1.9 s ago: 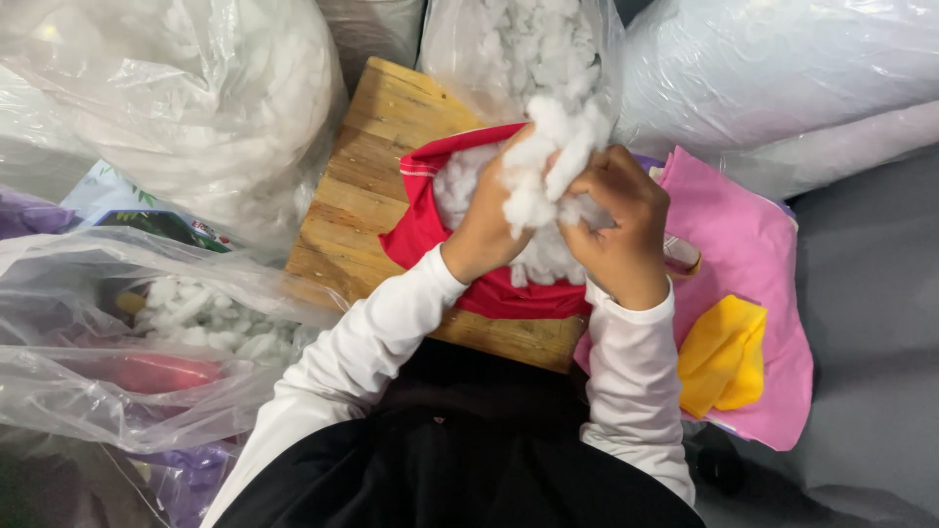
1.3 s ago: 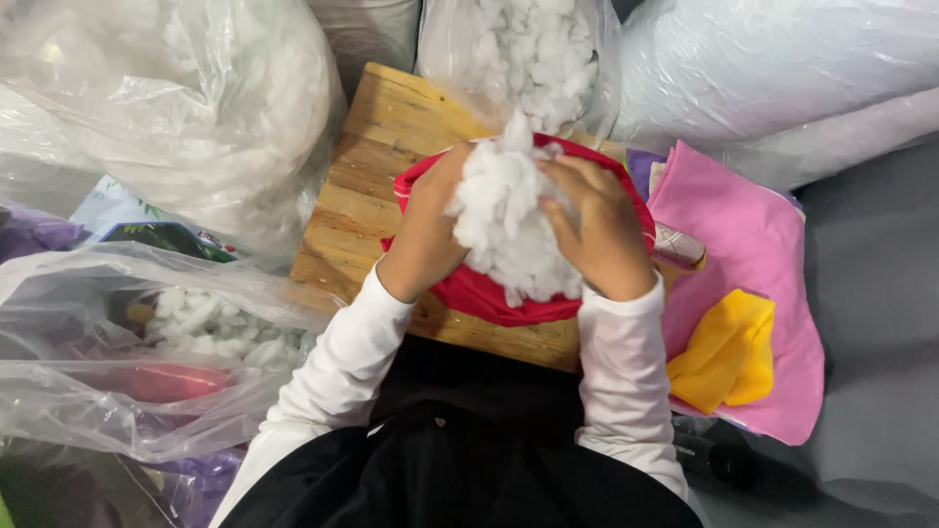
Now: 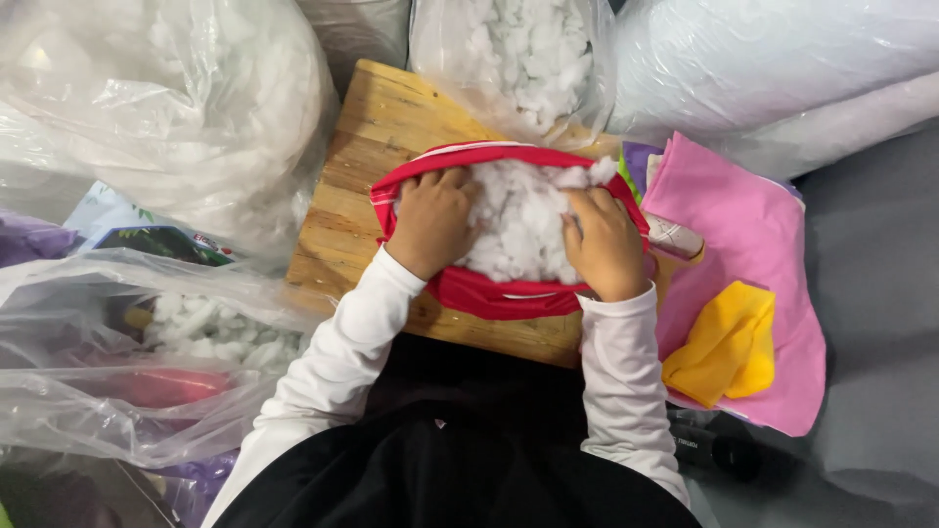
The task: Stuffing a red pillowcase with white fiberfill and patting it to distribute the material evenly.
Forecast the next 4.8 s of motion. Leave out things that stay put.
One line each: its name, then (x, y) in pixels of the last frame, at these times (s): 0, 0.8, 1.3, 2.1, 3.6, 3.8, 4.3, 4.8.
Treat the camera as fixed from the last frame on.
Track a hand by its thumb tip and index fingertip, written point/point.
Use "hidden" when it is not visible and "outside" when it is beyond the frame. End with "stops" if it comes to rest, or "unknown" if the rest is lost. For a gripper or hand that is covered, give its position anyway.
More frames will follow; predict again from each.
red pillowcase: (511, 230) (512, 214) (518, 218) (518, 209) (515, 251) (524, 246) (531, 265) (500, 223)
left hand: (479, 227)/(476, 191) (482, 262)/(493, 244) (395, 180)/(408, 169) (353, 142)/(323, 71) (535, 198)/(558, 128) (571, 92)/(515, 113) (557, 154)/(570, 132) (429, 208)/(436, 206)
right hand: (567, 218)/(564, 197) (507, 272)/(504, 255) (661, 208)/(657, 187) (736, 218)/(765, 189) (536, 345)/(520, 323) (555, 349)/(547, 341) (522, 281)/(508, 253) (542, 241)/(546, 224)

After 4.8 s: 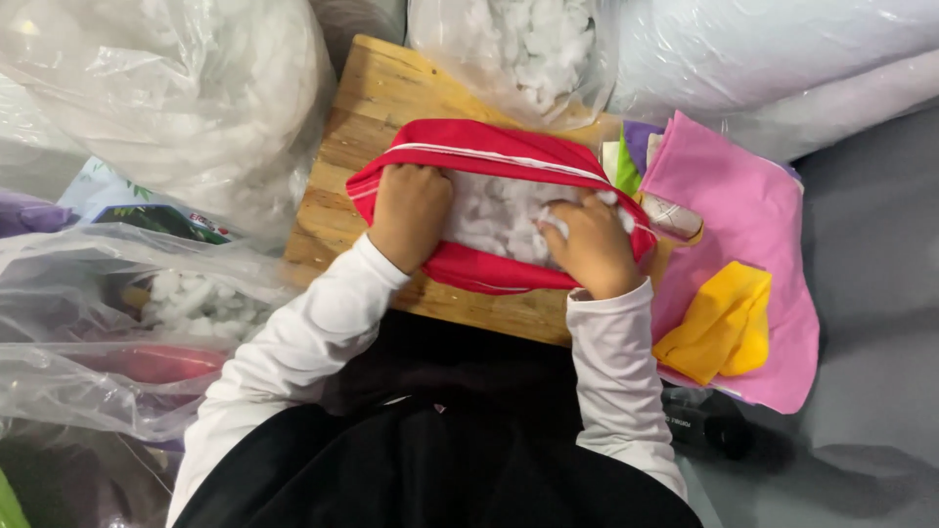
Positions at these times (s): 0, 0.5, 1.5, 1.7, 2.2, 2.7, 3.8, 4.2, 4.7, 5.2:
clump of white fiberfill: hidden hidden hidden (289, 297) (271, 281) (228, 274) (610, 184) (593, 188) (545, 193) (476, 193)
left hand: (431, 192)/(438, 191) (465, 242)/(470, 216) (292, 309)/(225, 271) (274, 322)/(259, 285) (257, 286)/(258, 264) (219, 300)/(203, 248) (412, 345)/(337, 190) (519, 369)/(456, 211) (583, 234)/(563, 185) (510, 213)/(488, 176)
right hand: (543, 226)/(547, 210) (584, 235)/(588, 220) (281, 354)/(259, 349) (287, 336)/(264, 327) (285, 321)/(268, 291) (247, 356)/(242, 292) (663, 254)/(642, 169) (574, 194)/(626, 166) (556, 220)/(580, 217) (605, 198)/(594, 173)

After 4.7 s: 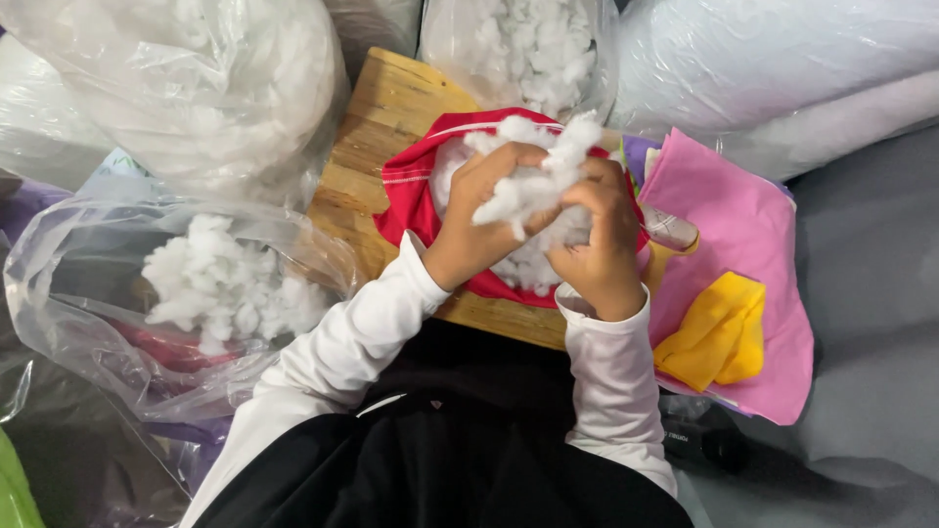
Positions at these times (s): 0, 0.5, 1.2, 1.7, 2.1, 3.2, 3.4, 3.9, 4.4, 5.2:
clump of white fiberfill: (540, 176) (476, 177) (496, 168) (547, 176) (477, 132) (491, 169) (521, 173) (497, 174) (547, 178) (515, 183)
left hand: (574, 215)/(556, 167) (506, 192)/(488, 158) (520, 177)/(510, 143) (540, 192)/(548, 174) (484, 163)/(491, 139) (503, 192)/(517, 158) (517, 191)/(532, 153) (487, 170)/(517, 130) (519, 194)/(546, 148) (478, 228)/(509, 179)
right hand: (550, 205)/(572, 198) (596, 190)/(586, 164) (539, 240)/(535, 220) (554, 193)/(573, 209) (603, 188)/(592, 194) (601, 191)/(584, 195) (563, 194)/(583, 164) (522, 202)/(531, 184) (570, 201)/(570, 197) (546, 213)/(546, 175)

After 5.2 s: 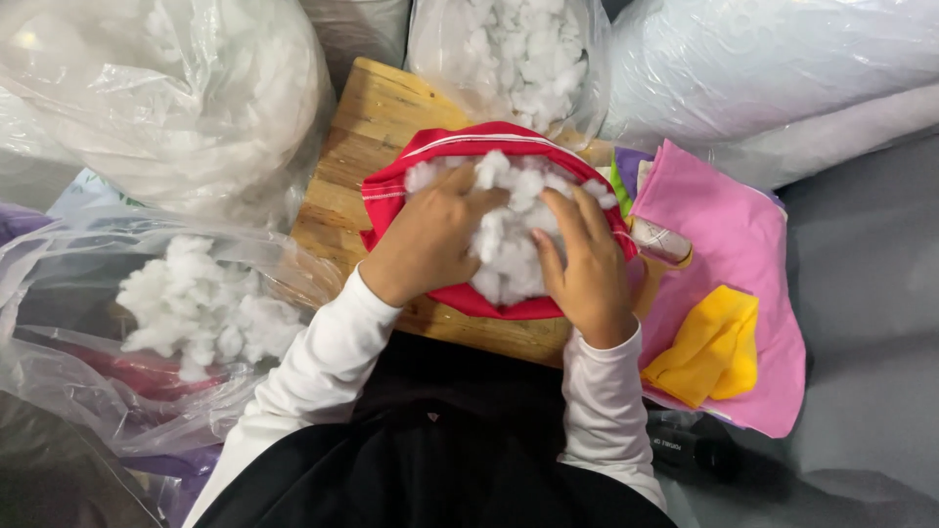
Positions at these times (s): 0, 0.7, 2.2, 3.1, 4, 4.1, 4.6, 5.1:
red pillowcase: (502, 220) (499, 218) (520, 205) (531, 180) (502, 234) (505, 235) (516, 254) (557, 247)
left hand: (472, 250)/(503, 200) (362, 182)/(373, 174) (313, 113)/(377, 83) (308, 46)/(312, 42) (661, 282)/(689, 291) (674, 276)/(689, 291) (689, 271)/(708, 284) (596, 185)/(585, 182)
right hand: (541, 236)/(542, 197) (641, 237)/(619, 226) (785, 225)/(765, 180) (771, 186)/(789, 180) (707, 284)/(730, 299) (710, 287)/(731, 303) (705, 298)/(720, 321) (724, 280)/(746, 308)

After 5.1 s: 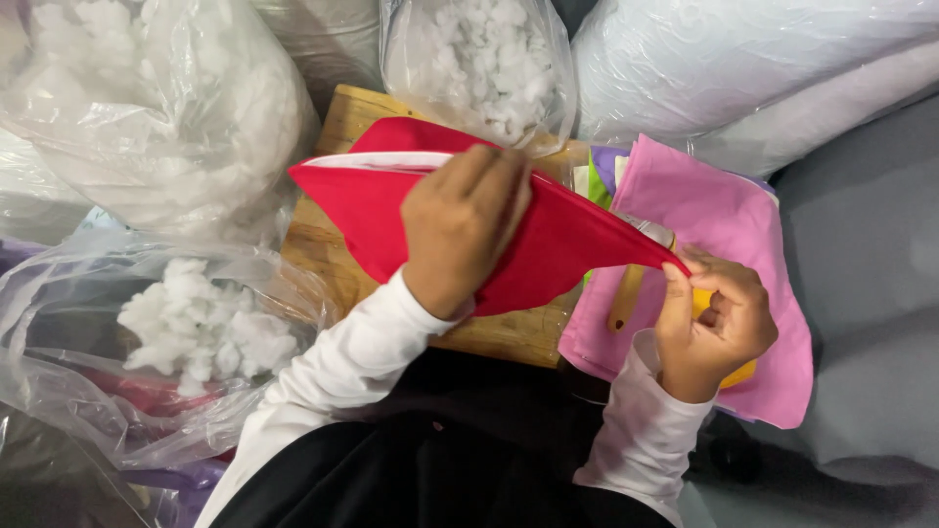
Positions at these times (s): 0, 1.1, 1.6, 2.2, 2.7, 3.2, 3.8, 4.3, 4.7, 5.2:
red pillowcase: (477, 220) (500, 255) (472, 257) (480, 239) (520, 226) (518, 252) (521, 270) (477, 230) (482, 232) (483, 245)
left hand: (524, 165)/(515, 163) (405, 255)/(411, 215) (442, 246)/(436, 233) (402, 216)/(382, 173) (417, 246)/(389, 146) (448, 283)/(415, 224) (446, 259)/(432, 237) (467, 201)/(452, 146) (486, 244)/(482, 239) (478, 217)/(491, 196)
right hand: (674, 253)/(696, 277) (580, 285)/(572, 248) (547, 260)/(555, 242) (560, 277)/(600, 236) (569, 250)/(608, 222) (613, 237)/(649, 225) (644, 268)/(662, 251) (559, 217)/(609, 180) (492, 266)/(506, 242) (494, 213)/(502, 182)

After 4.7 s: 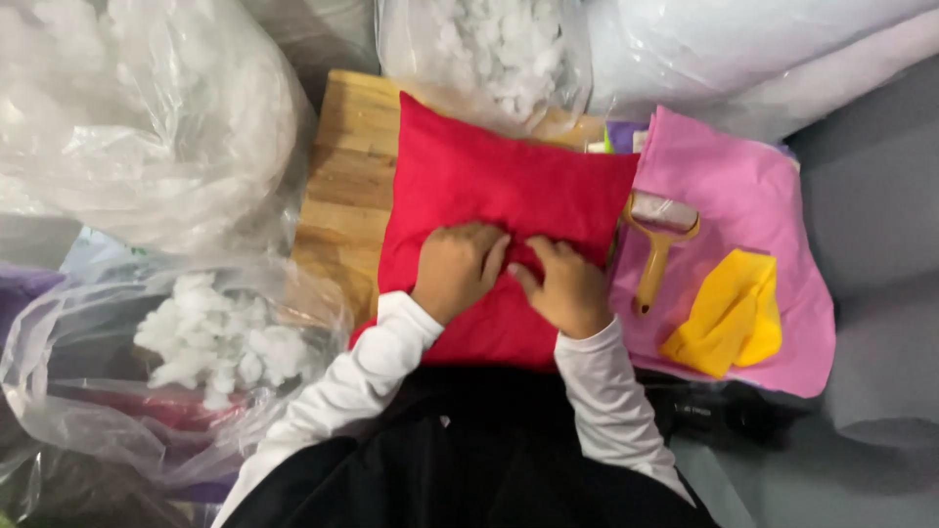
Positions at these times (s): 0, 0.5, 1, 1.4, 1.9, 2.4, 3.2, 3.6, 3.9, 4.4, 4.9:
left hand: (507, 250)/(501, 244) (495, 220)/(508, 197) (492, 210)/(477, 167) (468, 216)/(422, 179) (486, 185)/(465, 133) (461, 183)/(434, 150) (487, 263)/(491, 220) (489, 300)/(483, 248) (462, 313)/(435, 262) (491, 273)/(457, 222) (483, 218)/(443, 173)
right hand: (513, 270)/(526, 244) (511, 215)/(517, 181) (506, 214)/(527, 177) (504, 219)/(525, 180) (514, 184)/(531, 145) (517, 181)/(522, 146) (506, 261)/(521, 218) (526, 315)/(542, 270) (535, 328)/(555, 286) (519, 264)/(541, 224) (528, 220)/(549, 184)

